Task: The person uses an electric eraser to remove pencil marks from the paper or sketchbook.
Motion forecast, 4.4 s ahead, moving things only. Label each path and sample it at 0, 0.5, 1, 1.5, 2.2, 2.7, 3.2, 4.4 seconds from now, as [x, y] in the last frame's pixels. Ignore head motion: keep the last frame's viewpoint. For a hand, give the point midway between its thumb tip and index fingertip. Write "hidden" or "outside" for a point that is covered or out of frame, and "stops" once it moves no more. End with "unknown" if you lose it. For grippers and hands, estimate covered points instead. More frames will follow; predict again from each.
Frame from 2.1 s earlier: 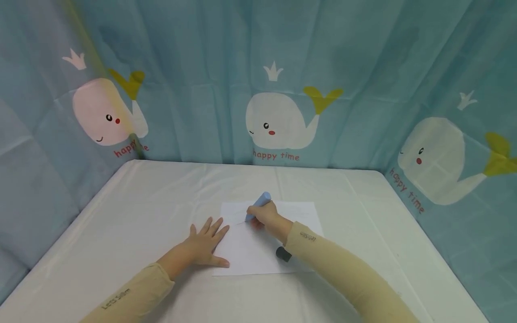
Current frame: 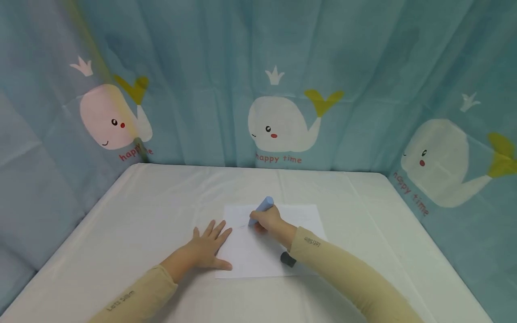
light blue electric eraser: [262, 211] [260, 208] [258, 210] [255, 213] [258, 209] [256, 209] [254, 211] [251, 213]
right hand: [252, 215] [247, 215] [245, 217] [245, 216] [245, 216] [244, 216] stops

